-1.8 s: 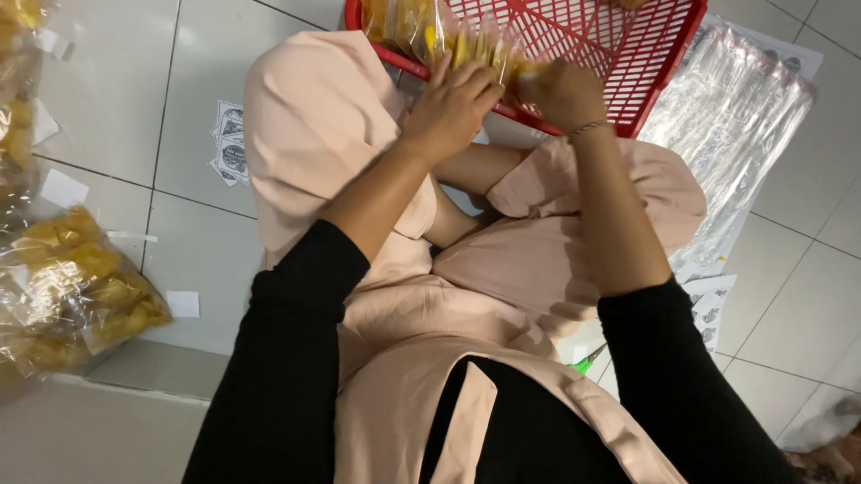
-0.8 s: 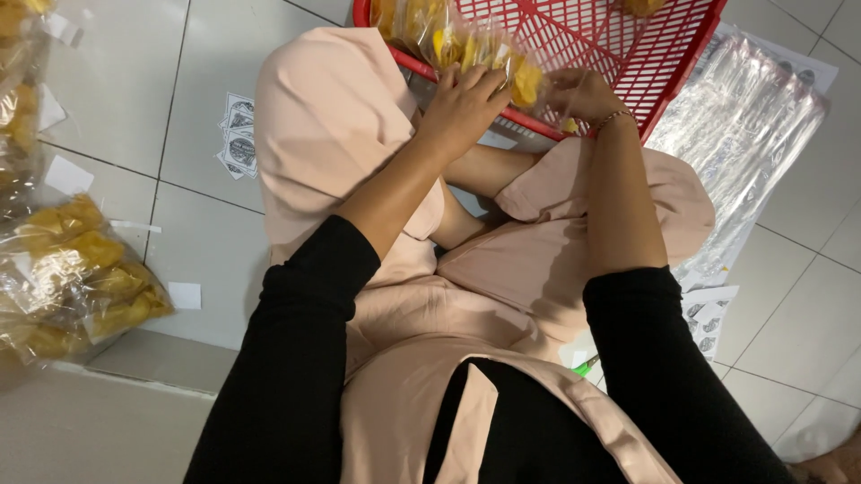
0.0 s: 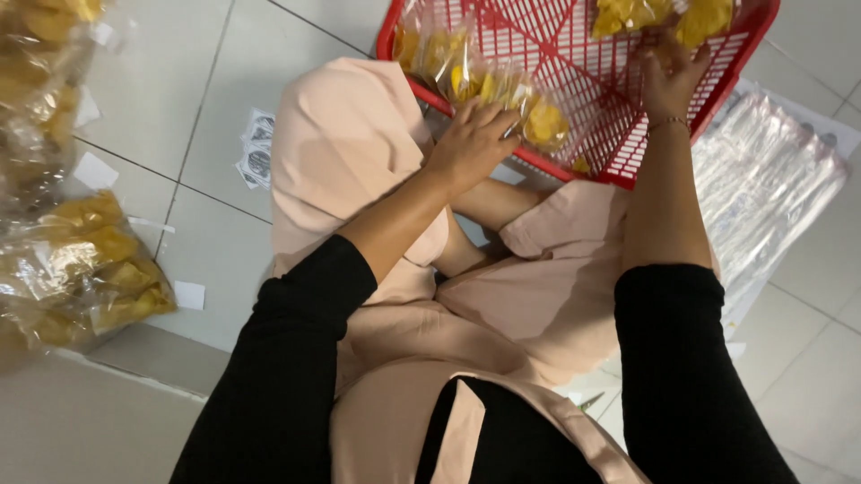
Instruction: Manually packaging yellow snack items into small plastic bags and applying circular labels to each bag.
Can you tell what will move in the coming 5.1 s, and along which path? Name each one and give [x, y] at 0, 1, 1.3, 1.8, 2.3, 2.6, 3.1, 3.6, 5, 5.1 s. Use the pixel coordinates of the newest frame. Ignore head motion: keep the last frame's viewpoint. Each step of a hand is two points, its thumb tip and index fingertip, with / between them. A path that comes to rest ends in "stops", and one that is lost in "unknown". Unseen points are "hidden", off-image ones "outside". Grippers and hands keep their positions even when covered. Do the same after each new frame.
small clear bag of yellow chips: [702, 21] [803, 110] [476, 203] [412, 266] [378, 245] [366, 260] [359, 302] [371, 286] [350, 339] [336, 355]
left hand: [499, 148]/[511, 140] [509, 140]/[526, 103] [497, 255]/[489, 168] [418, 278]/[423, 235] [378, 235]/[355, 211] [370, 259]/[354, 219] [365, 320]/[379, 253] [349, 332]/[386, 271] [272, 173]/[266, 162] [259, 178]/[250, 156]
right hand: [645, 57]/[658, 30] [666, 125]/[746, 109] [470, 248]/[480, 227] [556, 329]/[510, 273] [534, 291]/[528, 303] [568, 315]/[562, 309] [455, 358]/[448, 355] [516, 358]/[558, 291] [369, 361]/[376, 342] [354, 367]/[360, 353]

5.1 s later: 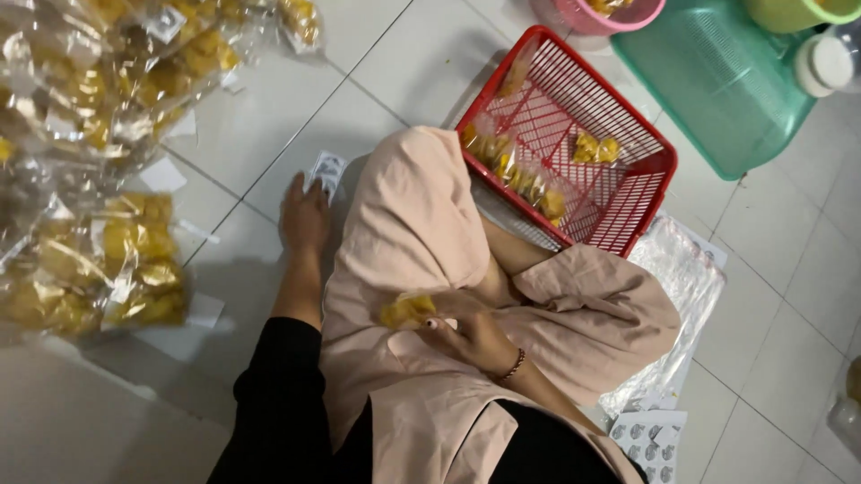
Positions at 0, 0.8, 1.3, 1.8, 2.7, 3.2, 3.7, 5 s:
small clear bag of yellow chips: [408, 311] [472, 254] [496, 255] [500, 264] [454, 219] [453, 217] [450, 209] [457, 207]
white label with round black logo: hidden hidden [504, 202] [513, 223] [599, 209] [609, 198] [545, 210] [533, 217]
left hand: [321, 199]/[317, 183] [470, 222]/[488, 193] [488, 221]/[481, 164] [491, 233]/[505, 213] [451, 245]/[456, 183] [441, 238]/[454, 187] [435, 230]/[453, 180] [434, 230]/[464, 177]
right hand: [426, 318]/[426, 314] [518, 258]/[494, 267] [538, 252]/[518, 255] [525, 251]/[511, 231] [610, 218]/[612, 208] [616, 203]/[649, 172] [559, 225]/[571, 211] [547, 225]/[537, 227]

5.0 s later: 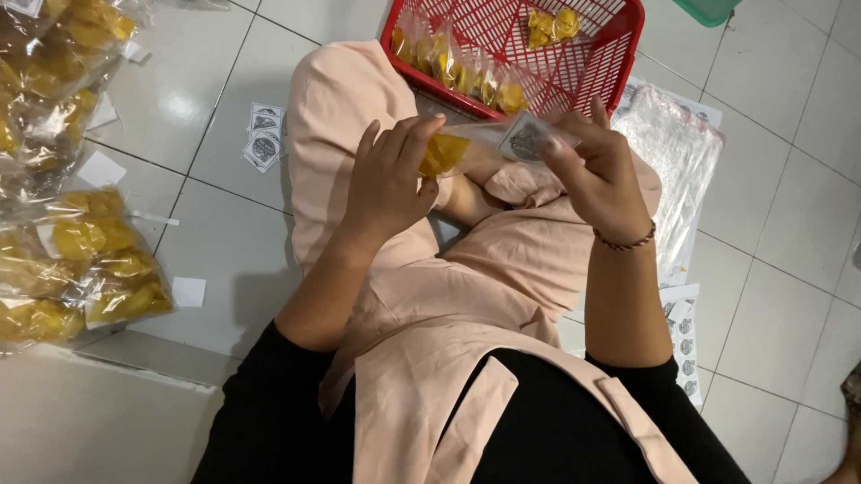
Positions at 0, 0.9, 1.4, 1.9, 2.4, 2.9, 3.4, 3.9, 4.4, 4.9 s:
small clear bag of yellow chips: [445, 152] [446, 153] [441, 147] [448, 146] [446, 145] [471, 156] [478, 165] [476, 163] [480, 168] [476, 170]
white label with round black logo: [530, 140] [504, 157] [505, 162] [528, 141] [514, 148] [544, 161] [544, 168] [542, 174] [542, 175] [532, 177]
left hand: [429, 183]/[444, 116] [428, 184]/[444, 118] [432, 173]/[420, 100] [421, 152]/[381, 77] [446, 147]/[387, 74] [461, 185]/[405, 77] [480, 189]/[443, 99] [478, 184]/[443, 103] [478, 194]/[454, 109] [471, 194]/[455, 113]
right hand: [547, 144]/[536, 150] [527, 168]/[522, 155] [531, 161]/[526, 148] [561, 158]/[563, 126] [537, 170]/[536, 144] [573, 171]/[579, 151] [561, 170]/[569, 152] [566, 185]/[560, 168] [569, 181]/[568, 163] [551, 178]/[554, 158]

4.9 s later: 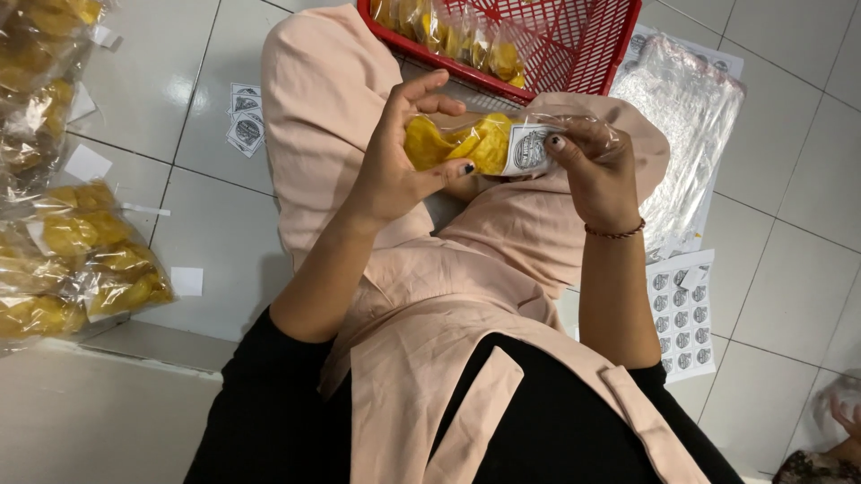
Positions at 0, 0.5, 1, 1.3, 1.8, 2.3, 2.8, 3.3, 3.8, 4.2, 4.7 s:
small clear bag of yellow chips: [470, 144] [466, 133] [462, 133] [451, 131] [431, 134] [426, 128] [430, 143] [485, 171] [479, 167] [437, 130] [523, 87]
white label with round black logo: [531, 149] [518, 146] [510, 142] [499, 138] [475, 137] [459, 137] [423, 144] hidden hidden hidden [550, 92]
left hand: [464, 171]/[443, 80] [461, 149]/[416, 71] [458, 155]/[429, 91] [446, 152]/[418, 90] [433, 155]/[399, 96] [422, 145]/[394, 86] [385, 137]/[383, 80] [473, 185]/[446, 105] [456, 134]/[480, 138] [490, 147]/[496, 153] [527, 166]/[537, 151]
right hand: [552, 150]/[556, 128] [540, 145]/[540, 129] [539, 137]/[544, 123] [537, 134]/[540, 113] [504, 149]/[519, 122] [512, 145]/[512, 117] [588, 149]/[593, 90] [521, 144]/[525, 141] [531, 136]/[527, 141] [513, 149]/[485, 143] [592, 104]/[582, 108]

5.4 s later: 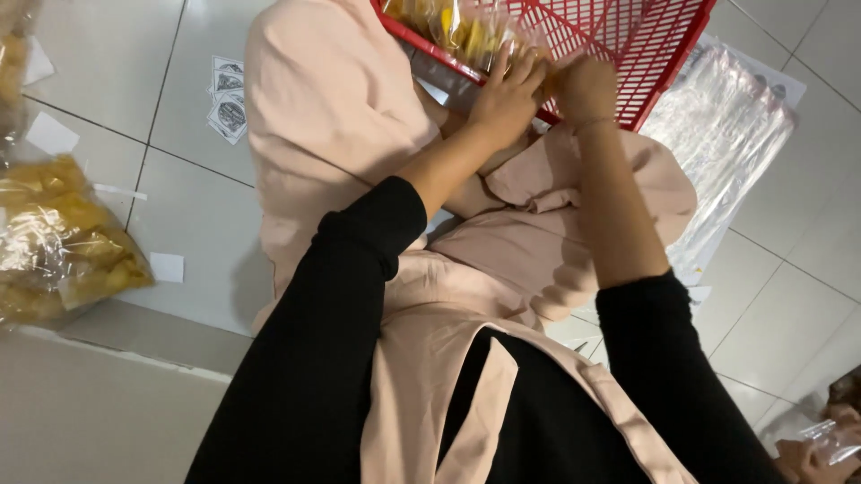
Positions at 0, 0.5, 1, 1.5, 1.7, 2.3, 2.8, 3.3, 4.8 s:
small clear bag of yellow chips: hidden hidden outside outside outside outside [504, 43] [444, 116] [436, 203]
left hand: [518, 109]/[524, 96] [509, 108]/[542, 75] [505, 115]/[546, 93] [500, 123]/[544, 87] [500, 115]/[540, 81] [514, 133]/[544, 77] [546, 75]/outside [438, 108]/[457, 59] [435, 241]/[444, 172]
right hand: [559, 69]/[578, 79] [569, 79]/[581, 74] [549, 105]/[549, 110] [581, 40]/[582, 35] [569, 9]/outside outside [539, 139]/[519, 114] [569, 139]/[588, 144] [431, 234]/[426, 205]

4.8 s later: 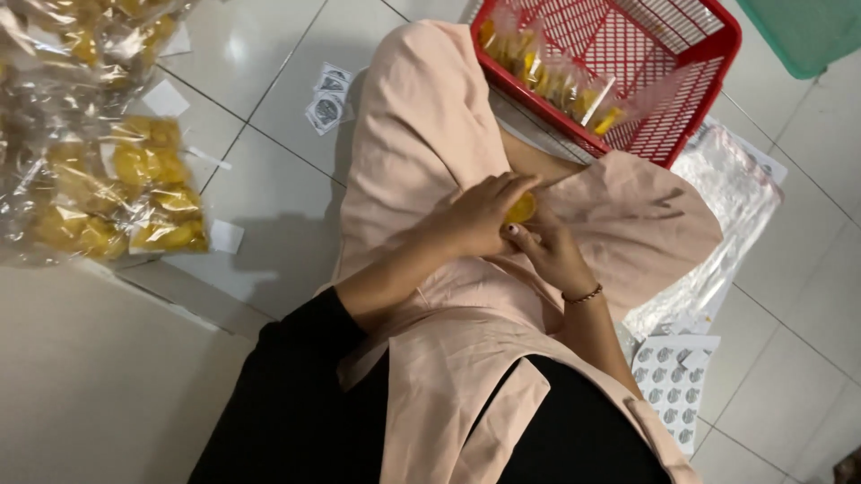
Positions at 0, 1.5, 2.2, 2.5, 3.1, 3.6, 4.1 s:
small clear bag of yellow chips: [519, 208] [498, 220] [566, 167] [514, 158] [468, 142] [475, 156] [480, 156]
white label with round black logo: hidden [486, 136] [606, 121] [559, 123] [691, 165] [585, 187] [539, 183]
left hand: [511, 244]/[538, 177] [473, 155]/[473, 108] [530, 176]/[525, 110] [504, 189]/[509, 121] [451, 162]/[464, 108] [441, 176]/[468, 119] [443, 176]/[473, 122]
right hand: [514, 232]/[513, 207] [540, 219]/[518, 228] [609, 165]/[589, 157] [560, 174]/[558, 154] [718, 162]/[761, 130] [593, 170]/[602, 156] [565, 206]/[565, 186]

